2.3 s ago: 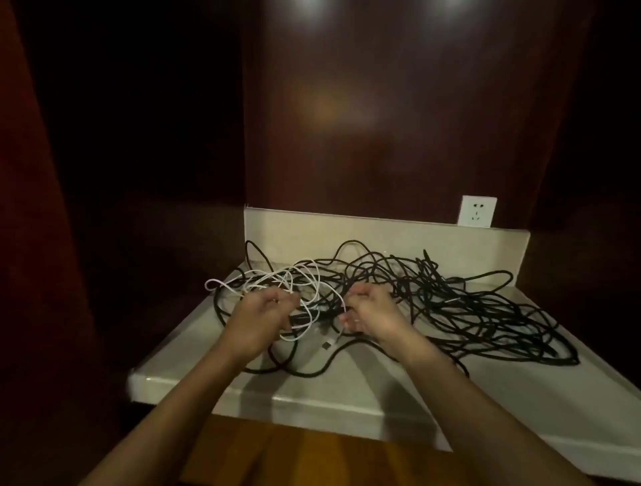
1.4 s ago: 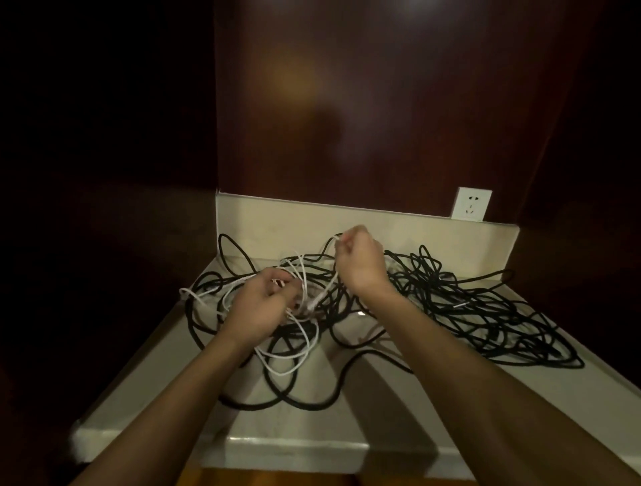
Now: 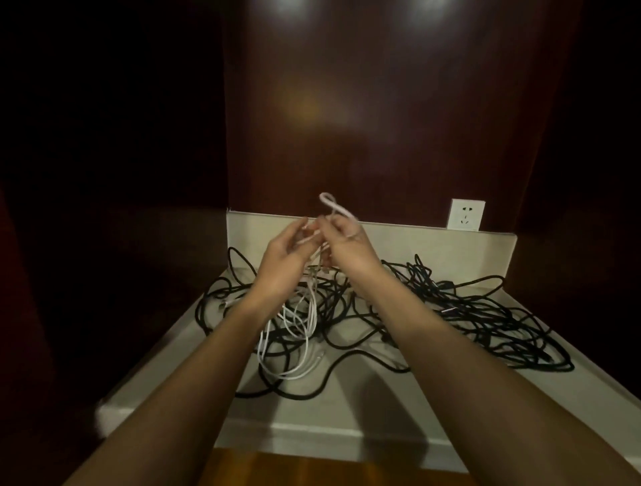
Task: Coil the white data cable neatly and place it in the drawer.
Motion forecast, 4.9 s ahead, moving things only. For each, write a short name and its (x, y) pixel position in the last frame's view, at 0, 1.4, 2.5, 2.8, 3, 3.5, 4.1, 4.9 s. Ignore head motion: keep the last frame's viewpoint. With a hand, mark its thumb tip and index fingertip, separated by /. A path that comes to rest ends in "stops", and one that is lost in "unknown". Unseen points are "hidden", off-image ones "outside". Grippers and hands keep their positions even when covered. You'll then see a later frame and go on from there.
white USB data cable: (303, 286) (367, 191) (279, 300) (293, 334) (249, 338) (69, 368) (104, 361) (143, 341)
left hand: (319, 237)/(317, 218) (338, 291)/(319, 229) (311, 277)/(275, 324) (320, 325)/(306, 388) (287, 344)/(258, 436) (92, 385)/outside (117, 319)/(118, 344) (161, 307)/(181, 313)
right hand: (319, 220)/(307, 228) (412, 149)/(393, 169) (403, 270)/(421, 215) (328, 309)/(292, 225) (259, 349)/(237, 287) (108, 419)/(114, 383) (106, 391)/(117, 400) (170, 432)/(152, 420)

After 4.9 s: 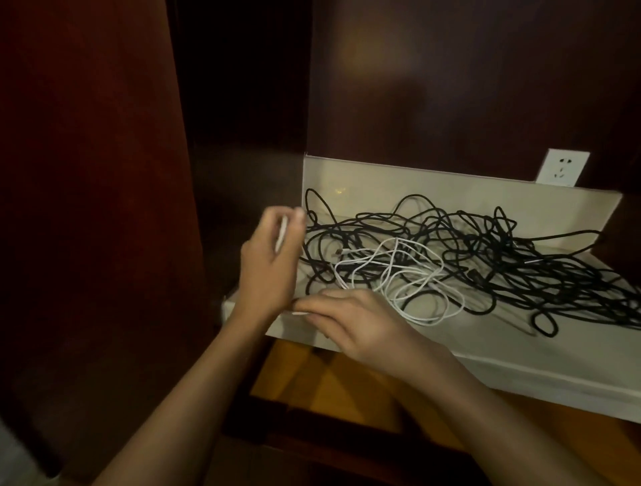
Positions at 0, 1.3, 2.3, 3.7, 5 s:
white USB data cable: (281, 240) (328, 255) (277, 235) (319, 281) (340, 280)
left hand: (301, 212)/(306, 224) (344, 254)/(353, 281) (292, 205)/(293, 204) (313, 240)/(326, 239) (363, 261)/(362, 291)
right hand: (304, 312)/(286, 303) (354, 247)/(343, 244) (325, 308)/(322, 303) (314, 307)/(327, 283) (317, 336)/(315, 337)

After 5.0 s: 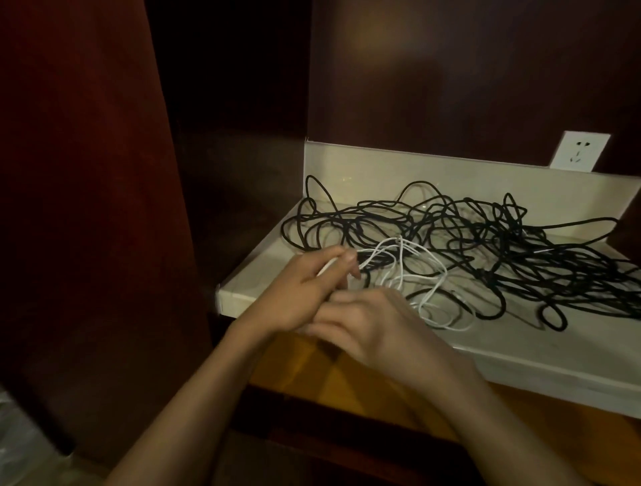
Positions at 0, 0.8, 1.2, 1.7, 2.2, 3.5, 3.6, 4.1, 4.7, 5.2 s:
white USB data cable: (333, 268) (327, 282) (341, 272) (317, 259) (287, 208) (345, 281) (344, 278) (288, 244) (345, 226) (348, 237)
thin white cable: hidden hidden hidden hidden hidden hidden hidden (339, 309) (338, 347) (354, 350)
left hand: (356, 248)/(357, 279) (337, 278)/(365, 270) (351, 249)/(365, 248) (303, 211)/(314, 218) (293, 166)/(304, 167) (369, 268)/(399, 256) (364, 264)/(392, 231) (303, 209)/(301, 206) (338, 154)/(345, 182) (370, 205)/(369, 207)
right hand: (305, 326)/(306, 327) (363, 260)/(368, 274) (363, 248)/(362, 243) (363, 300)/(383, 320) (342, 316)/(346, 314) (398, 296)/(400, 292) (413, 293)/(403, 283) (476, 254)/(445, 258) (365, 279)/(351, 287) (385, 252)/(372, 258)

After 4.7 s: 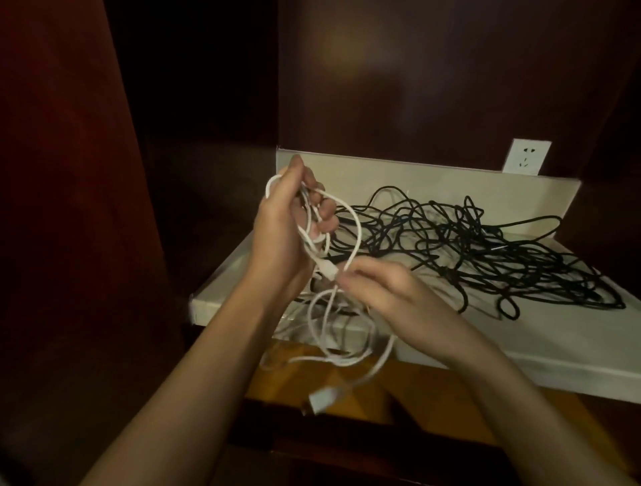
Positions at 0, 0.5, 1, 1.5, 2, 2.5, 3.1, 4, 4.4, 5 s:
white USB data cable: (314, 230) (318, 241) (317, 251) (299, 251) (288, 235) (316, 237) (322, 317) (331, 317) (311, 312) (284, 259)
thin white cable: (311, 346) (327, 348) (332, 377) (346, 395) (333, 399) (341, 422) (361, 406) (379, 417) (373, 418) (367, 427)
left hand: (305, 163)/(312, 189) (337, 210)/(336, 212) (316, 204)/(337, 214) (297, 204)/(320, 209) (252, 174)/(271, 187) (343, 216)/(338, 217) (341, 339)/(351, 335) (344, 336)/(359, 341) (323, 317)/(353, 292) (282, 237)/(306, 215)
right hand: (333, 279)/(322, 288) (353, 254)/(341, 260) (356, 268)/(345, 278) (320, 345)/(336, 255) (314, 346)/(316, 350) (284, 354)/(283, 358) (333, 319)/(360, 312) (365, 315)/(362, 313) (355, 296)/(361, 294) (368, 348)/(364, 341)

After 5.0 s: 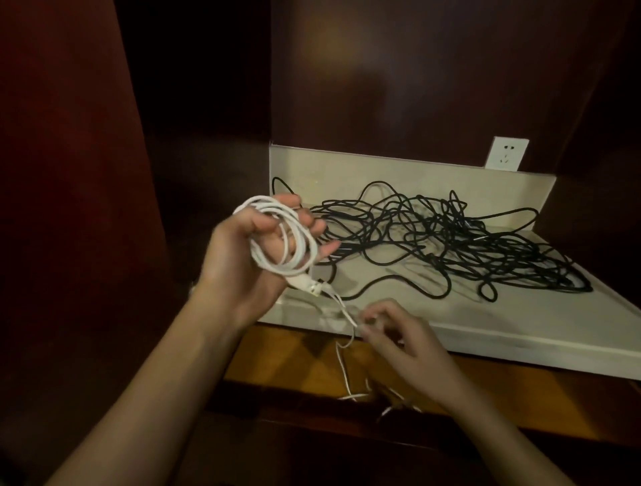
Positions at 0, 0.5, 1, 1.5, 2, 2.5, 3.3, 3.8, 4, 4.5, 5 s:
white USB data cable: (283, 243) (313, 238) (301, 235) (348, 289) (335, 283) (336, 282) (353, 281) (364, 274) (355, 253) (350, 246) (347, 248)
thin white cable: (361, 393) (326, 389) (329, 394) (344, 388) (354, 392) (352, 396) (356, 399) (354, 393) (349, 392) (357, 399) (359, 384)
left hand: (282, 221)/(304, 201) (308, 206)/(313, 186) (323, 230)/(319, 221) (371, 238)/(373, 278) (332, 316)/(363, 295) (339, 267)/(341, 279) (366, 259)/(355, 235) (359, 237)/(382, 249) (340, 227)/(361, 238) (343, 217)/(344, 220) (336, 210)/(338, 233)
right hand: (361, 323)/(356, 318) (315, 284)/(305, 281) (326, 297)/(326, 294) (342, 295)/(349, 295) (336, 281)/(337, 275) (341, 258)/(348, 277) (364, 259)/(347, 256) (378, 242)/(370, 248) (358, 274)/(348, 279) (352, 309)/(350, 303) (371, 316)/(364, 313)

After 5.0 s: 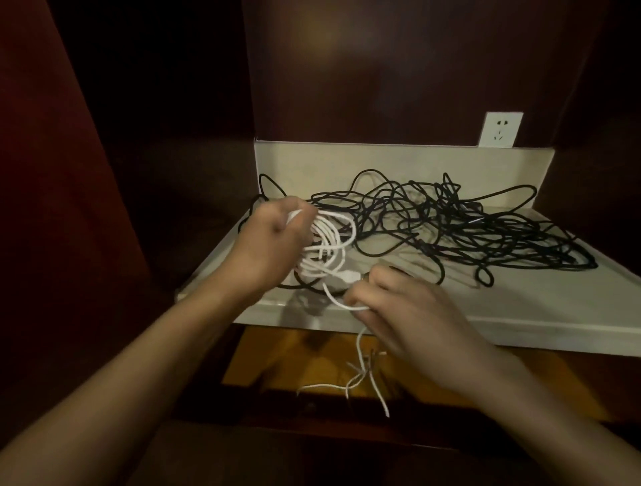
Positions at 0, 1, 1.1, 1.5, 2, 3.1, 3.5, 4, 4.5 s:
white USB data cable: (325, 243) (336, 286) (336, 286) (337, 302) (315, 261) (311, 282) (321, 269) (324, 255) (329, 263)
thin white cable: (353, 383) (366, 383) stops
left hand: (311, 205)/(316, 229) (348, 250)/(350, 260) (347, 246)/(349, 260) (348, 265)/(356, 279) (295, 225)/(305, 241) (324, 220)/(336, 255) (338, 246)/(334, 254) (329, 215)/(338, 237) (315, 225)/(306, 235)
right hand: (355, 314)/(347, 311) (343, 284)/(344, 247) (342, 285)/(344, 234) (343, 295)/(354, 302) (355, 286)/(351, 265) (386, 236)/(366, 251) (392, 237)/(376, 253) (343, 256)/(331, 243) (322, 291)/(306, 301)

